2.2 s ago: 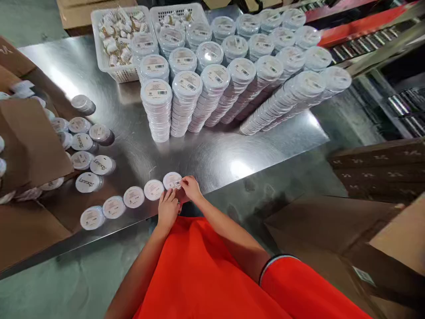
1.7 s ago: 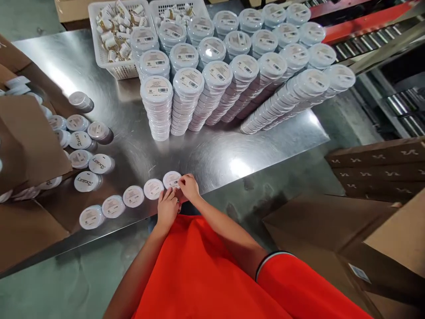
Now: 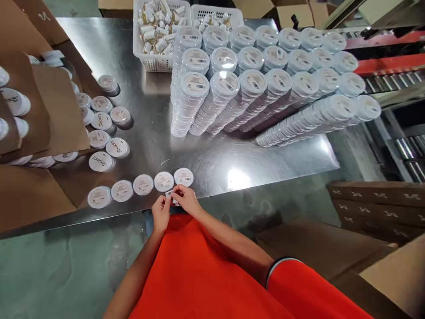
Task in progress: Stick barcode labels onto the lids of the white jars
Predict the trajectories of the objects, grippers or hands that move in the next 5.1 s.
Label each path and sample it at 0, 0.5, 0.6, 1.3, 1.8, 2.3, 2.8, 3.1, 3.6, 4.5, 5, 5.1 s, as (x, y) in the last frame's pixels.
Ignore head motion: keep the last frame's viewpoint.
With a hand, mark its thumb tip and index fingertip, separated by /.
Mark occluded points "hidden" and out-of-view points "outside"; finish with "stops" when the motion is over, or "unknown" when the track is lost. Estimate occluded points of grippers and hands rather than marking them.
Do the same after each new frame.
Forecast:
barcode label strip: (171, 198) (172, 201) (172, 202) (171, 202) (158, 196) (145, 204) (143, 210) (145, 212) (145, 212) (131, 206) (120, 212) (120, 213)
left hand: (170, 195)/(168, 207) (172, 200)/(173, 206) (171, 200)/(174, 205) (171, 199)/(174, 204) (156, 197)/(161, 194) (145, 204)/(145, 209) (141, 203)/(140, 214) (146, 205)/(148, 207) (144, 205)/(150, 203) (128, 204)/(134, 206) (118, 210)/(121, 215) (117, 210)/(119, 217)
right hand: (171, 194)/(173, 195) (172, 179)/(172, 182) (172, 180)/(171, 182) (169, 179)/(173, 177) (161, 196)/(159, 192) (147, 204)/(148, 203) (151, 189)/(151, 193) (151, 184)/(151, 187) (150, 184)/(151, 186) (131, 204)/(132, 199) (121, 209)/(123, 208) (121, 208)/(123, 209)

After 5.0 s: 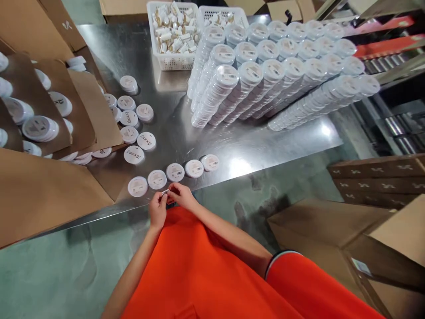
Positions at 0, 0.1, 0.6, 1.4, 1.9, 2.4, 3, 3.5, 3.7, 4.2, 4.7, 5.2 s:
barcode label strip: (167, 196) (166, 197) hidden hidden hidden (153, 196) (151, 203) hidden hidden hidden hidden (145, 206)
left hand: (167, 193)/(168, 198) (165, 194)/(166, 201) (163, 197)/(165, 201) (161, 196)/(165, 196) (161, 196)/(165, 197) (150, 193)/(154, 191) (146, 196)/(149, 202) (146, 203)/(147, 207) (146, 203)/(147, 207) (146, 203)/(147, 208) (145, 203)/(146, 208) (144, 200)/(144, 206)
right hand: (168, 193)/(168, 193) (166, 193)/(167, 194) (164, 178)/(164, 179) (160, 179)/(165, 178) (164, 175)/(166, 174) (150, 197)/(151, 192) (149, 194)/(151, 195) (145, 184)/(146, 185) (145, 183)/(146, 185) (144, 184)/(146, 185) (144, 182)/(147, 179) (186, 169)/(184, 162)

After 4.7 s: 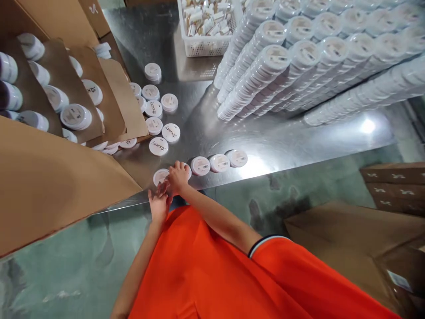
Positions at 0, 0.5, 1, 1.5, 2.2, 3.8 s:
white jar: (238, 158) (238, 158) (237, 153) (211, 160) (206, 163) hidden
white jar: (220, 163) (220, 163) (220, 163) (211, 165) (203, 166) hidden
white jar: (183, 171) (183, 171) (183, 171) (183, 171) (166, 170) hidden
barcode label strip: hidden (169, 199) (175, 202) (172, 211) (164, 212) (195, 176)
left hand: (169, 196)/(170, 200) (169, 193)/(168, 198) (174, 199)/(172, 205) (169, 210)/(171, 214) (159, 213)/(163, 218) (192, 165)/(189, 170)
right hand: (168, 175)/(171, 172) (213, 164)/(210, 156) (229, 163)/(230, 152) (208, 171)/(209, 156) (167, 183)/(162, 166) unknown

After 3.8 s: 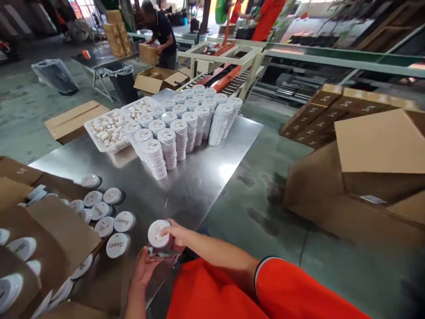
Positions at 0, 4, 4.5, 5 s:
barcode label strip: (157, 254) (164, 233) (215, 228) (248, 259)
left hand: (147, 247)/(151, 251) (166, 228)/(167, 231) (213, 230)/(209, 234) (252, 291)/(238, 291)

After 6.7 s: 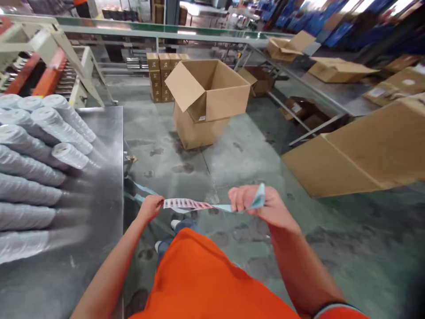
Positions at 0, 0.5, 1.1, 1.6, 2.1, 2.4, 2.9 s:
barcode label strip: (193, 206) (201, 208) (193, 183) (211, 194) (206, 189) (215, 198) (163, 231)
left hand: (162, 204)/(165, 206) (160, 225)/(154, 231) (172, 220)/(169, 231) (177, 219)/(181, 218) (193, 226)/(191, 234) (183, 220)/(180, 224) unknown
right hand: (247, 212)/(247, 211) (237, 168)/(234, 170) (207, 136)/(208, 141) (234, 132)/(231, 148) (198, 125)/(204, 140) (382, 124)/(281, 152) (177, 153)/(177, 160)

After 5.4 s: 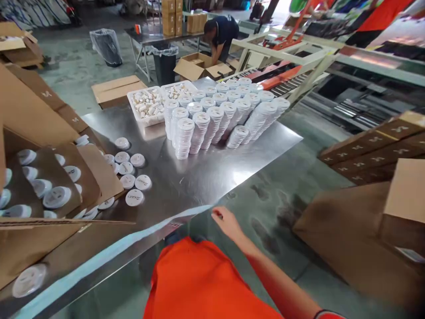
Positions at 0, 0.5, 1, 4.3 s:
barcode label strip: hidden hidden (156, 207) (161, 244)
white jar with lettered lid: (143, 183) (143, 183) (143, 183) (180, 191)
right hand: (213, 214)/(211, 213) (178, 200)/(176, 199) (153, 187)/(147, 177) (180, 196)/(177, 185)

